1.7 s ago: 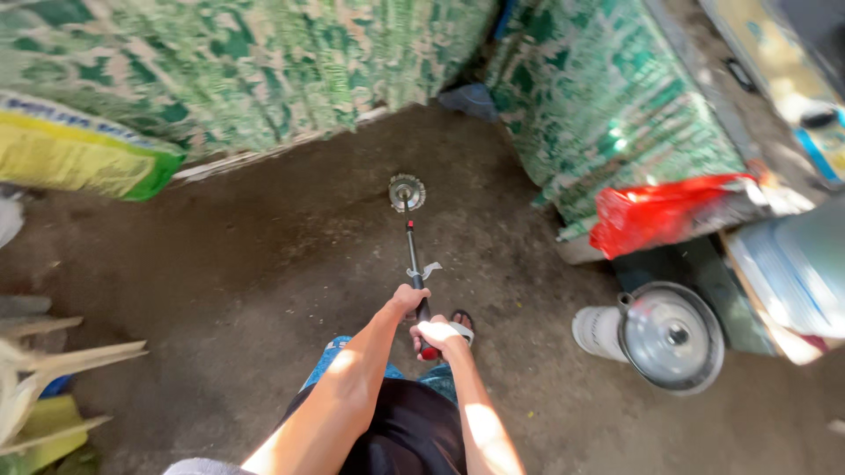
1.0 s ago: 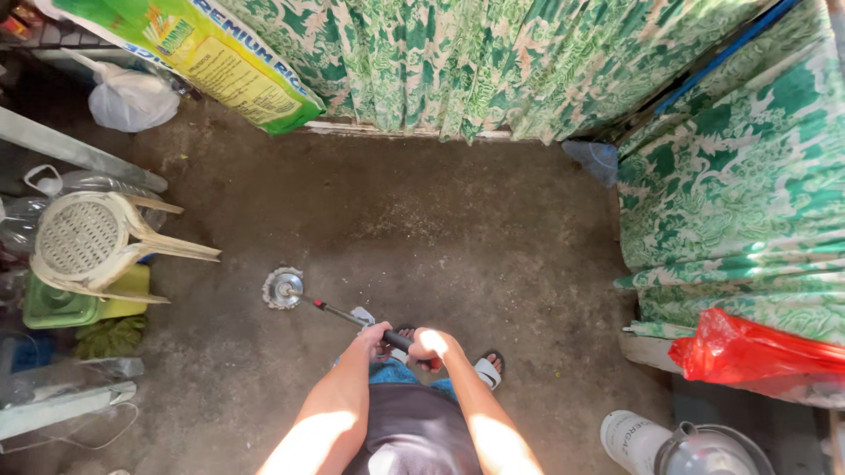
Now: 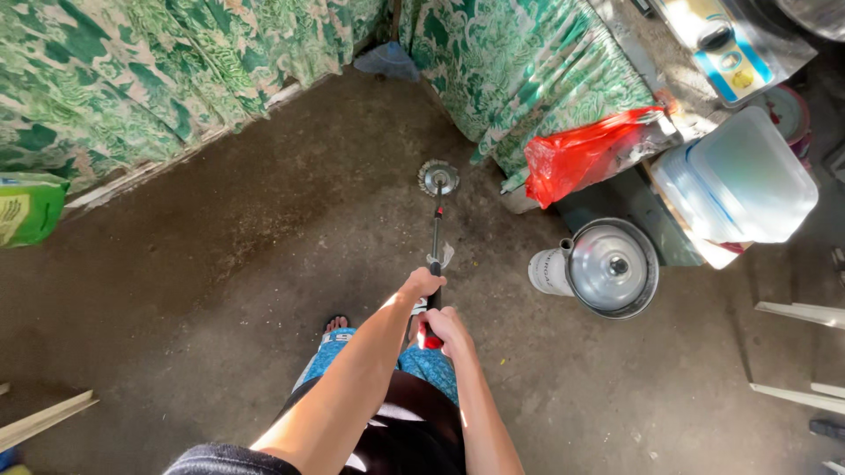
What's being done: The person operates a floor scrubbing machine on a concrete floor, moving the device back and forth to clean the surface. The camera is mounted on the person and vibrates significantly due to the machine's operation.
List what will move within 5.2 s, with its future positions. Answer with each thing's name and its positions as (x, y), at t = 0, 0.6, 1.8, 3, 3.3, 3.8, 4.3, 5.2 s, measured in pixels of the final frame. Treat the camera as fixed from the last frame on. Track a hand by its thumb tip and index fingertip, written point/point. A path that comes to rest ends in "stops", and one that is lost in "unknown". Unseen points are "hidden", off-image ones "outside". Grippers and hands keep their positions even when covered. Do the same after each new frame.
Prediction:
spin mop with round head and red-and-black handle: (438, 215) (229, 249) (344, 214) (255, 254) (221, 267) (215, 299) (323, 239) (307, 253)
left hand: (446, 280)/(432, 285) (296, 295)/(293, 308) (392, 277)/(386, 289) (305, 307)/(308, 320) (286, 309)/(289, 323) (302, 313)/(305, 326) (388, 278)/(379, 289) (361, 303)/(356, 313)
right hand: (422, 317)/(423, 328) (290, 346)/(295, 349) (389, 324)/(390, 330) (293, 363)/(292, 364) (278, 370)/(287, 375) (323, 360)/(329, 362) (401, 322)/(403, 329) (364, 351)/(370, 355)

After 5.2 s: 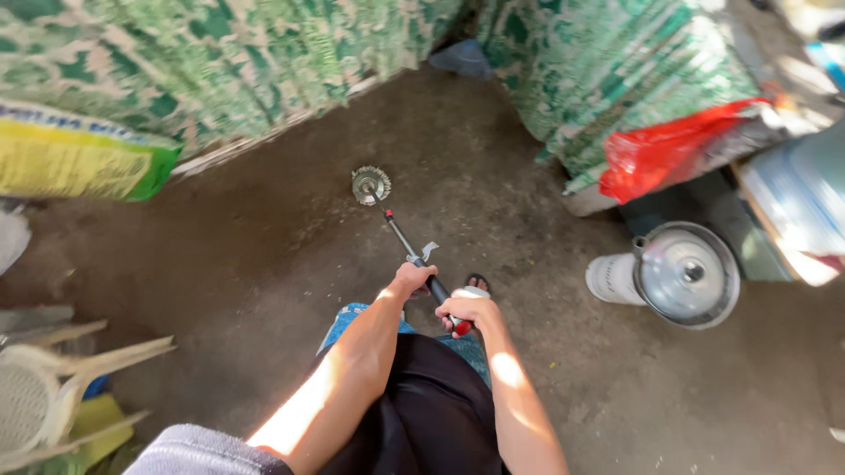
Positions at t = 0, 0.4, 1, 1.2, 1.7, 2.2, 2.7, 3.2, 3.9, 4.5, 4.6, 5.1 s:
spin mop with round head and red-and-black handle: (389, 216) (284, 265) (357, 245) (413, 216) (490, 209) (343, 219) (258, 286) (367, 208) (442, 180) (281, 213) (265, 228) (264, 244)
left hand: (433, 270)/(426, 280) (365, 290)/(360, 301) (431, 278)/(427, 286) (477, 277)/(466, 283) (507, 278)/(492, 283) (394, 273)/(386, 284) (344, 296)/(346, 307) (427, 259)/(423, 272) (466, 253)/(463, 263) (344, 257)/(344, 265) (334, 266)/(333, 273) (343, 265)/(344, 275)
right hand: (438, 313)/(443, 316) (379, 324)/(387, 326) (455, 317)/(459, 320) (484, 319)/(490, 321) (501, 319)/(505, 322) (394, 316)/(398, 320) (369, 327)/(374, 326) (434, 303)/(437, 306) (454, 296)/(459, 297) (353, 296)/(357, 299) (347, 304)/(352, 306) (362, 298)/(367, 299)

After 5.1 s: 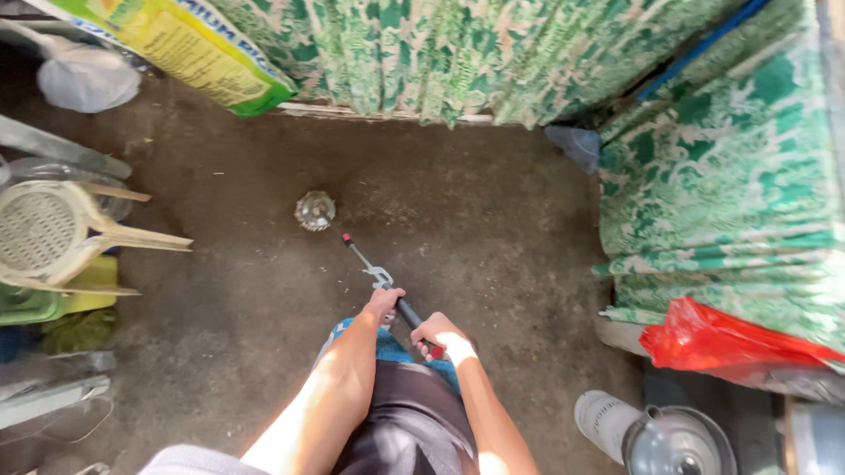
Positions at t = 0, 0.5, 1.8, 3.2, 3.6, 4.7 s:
spin mop with round head and red-and-black handle: (349, 240) (560, 262) (309, 266) (528, 241) (392, 209) (547, 306)
left hand: (405, 290)/(401, 299) (551, 335)/(537, 336) (377, 301)/(371, 310) (511, 301)/(499, 304) (416, 277)/(413, 283) (536, 373)/(525, 374)
right hand: (414, 339)/(418, 341) (526, 369)/(528, 371) (383, 345)/(387, 345) (476, 327)/(476, 330) (399, 321)/(400, 324) (500, 382)/(501, 390)

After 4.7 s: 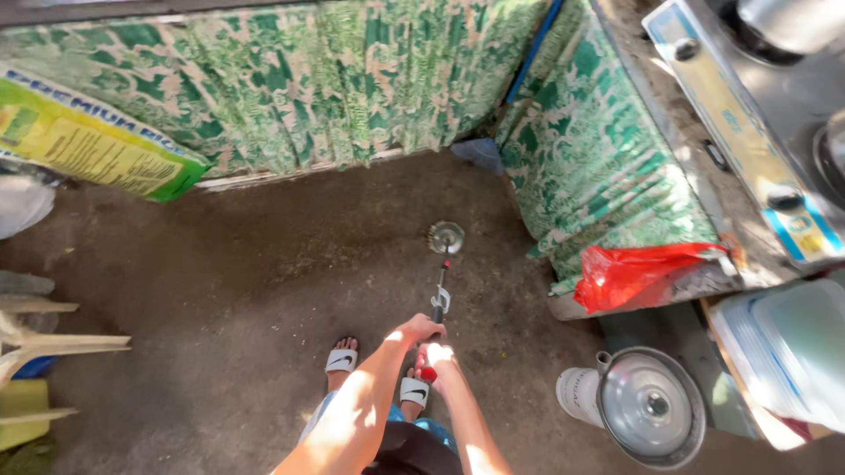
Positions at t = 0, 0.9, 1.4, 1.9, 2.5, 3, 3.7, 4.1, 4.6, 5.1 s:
spin mop with round head and red-and-black handle: (445, 267) (354, 286) (271, 326) (377, 314) (532, 333) (407, 297) (231, 362) (343, 308) (482, 328) (422, 313)
left hand: (450, 330)/(443, 334) (386, 345)/(385, 351) (337, 354)/(331, 362) (426, 355)/(423, 369) (525, 407)/(513, 413) (423, 363)/(414, 373) (319, 375)/(317, 388) (402, 358)/(397, 370) (484, 399)/(472, 406) (420, 380)/(411, 388)
right hand: (419, 345)/(420, 352) (372, 385)/(376, 390) (341, 400)/(346, 401) (434, 416)/(433, 417) (511, 450)/(510, 457) (411, 415)/(415, 424) (323, 418)/(329, 419) (404, 416)/(408, 419) (460, 451)/(462, 457) (386, 431)/(387, 433)

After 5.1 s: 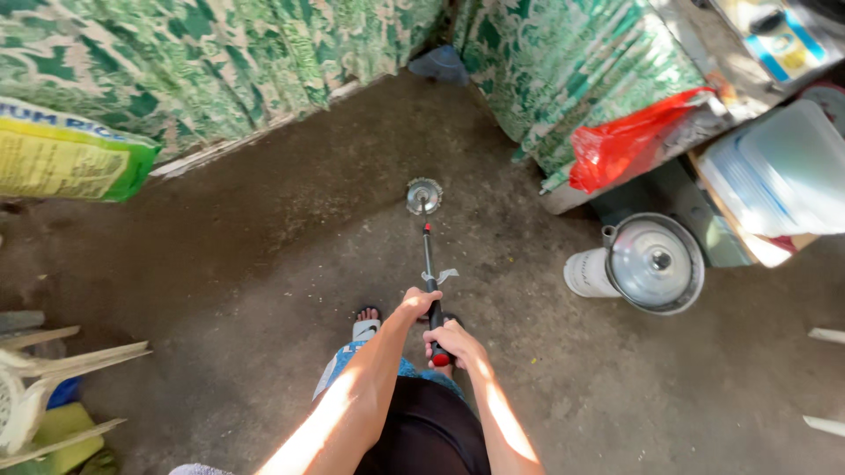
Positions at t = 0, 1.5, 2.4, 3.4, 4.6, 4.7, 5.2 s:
spin mop with round head and red-and-black handle: (428, 230) (464, 231) (378, 213) (368, 227) (372, 187) (328, 195) (242, 246)
left hand: (442, 292)/(436, 302) (509, 298)/(495, 306) (409, 275)/(400, 286) (420, 268)/(417, 279) (396, 250)/(391, 260) (361, 256)/(357, 267) (316, 273)/(315, 285)
right hand: (426, 337)/(428, 338) (510, 341)/(514, 344) (391, 315)/(396, 320) (434, 307)/(435, 312) (377, 290)/(380, 295) (350, 298)/(353, 302) (330, 307)/(334, 309)

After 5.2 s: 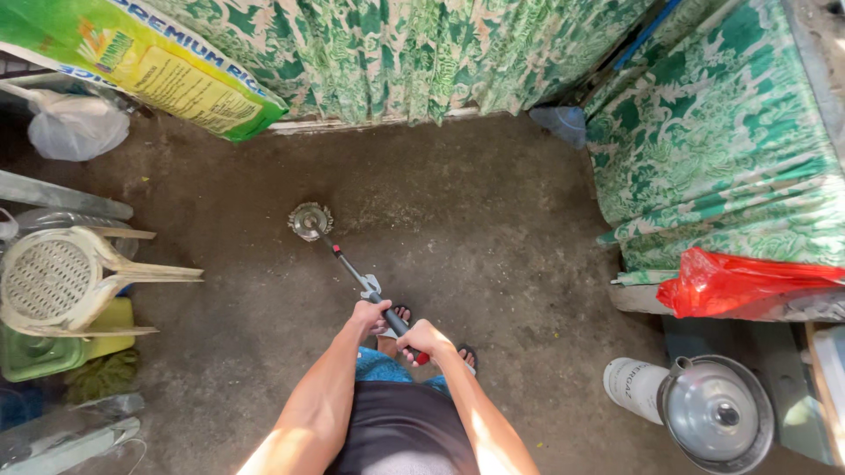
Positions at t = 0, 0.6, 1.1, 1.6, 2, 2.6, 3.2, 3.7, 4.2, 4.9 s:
spin mop with round head and red-and-black handle: (338, 251) (529, 265) (588, 297) (441, 229) (325, 263) (435, 214) (563, 207) (424, 201) (339, 236) (518, 200)
left hand: (392, 300)/(387, 311) (535, 340)/(526, 347) (558, 353)/(542, 350) (460, 303)/(452, 312) (394, 300)/(394, 304) (490, 268)/(480, 279) (563, 277)/(543, 280) (446, 266)/(435, 277) (401, 275)/(399, 289) (536, 265)/(522, 275)
right hand: (399, 345)/(402, 348) (512, 384)/(513, 388) (524, 367)/(519, 373) (446, 347)/(447, 353) (411, 344)/(414, 345) (509, 316)/(511, 316) (548, 311)/(550, 315) (430, 311)/(434, 317) (416, 319)/(421, 321) (533, 304)/(535, 306)

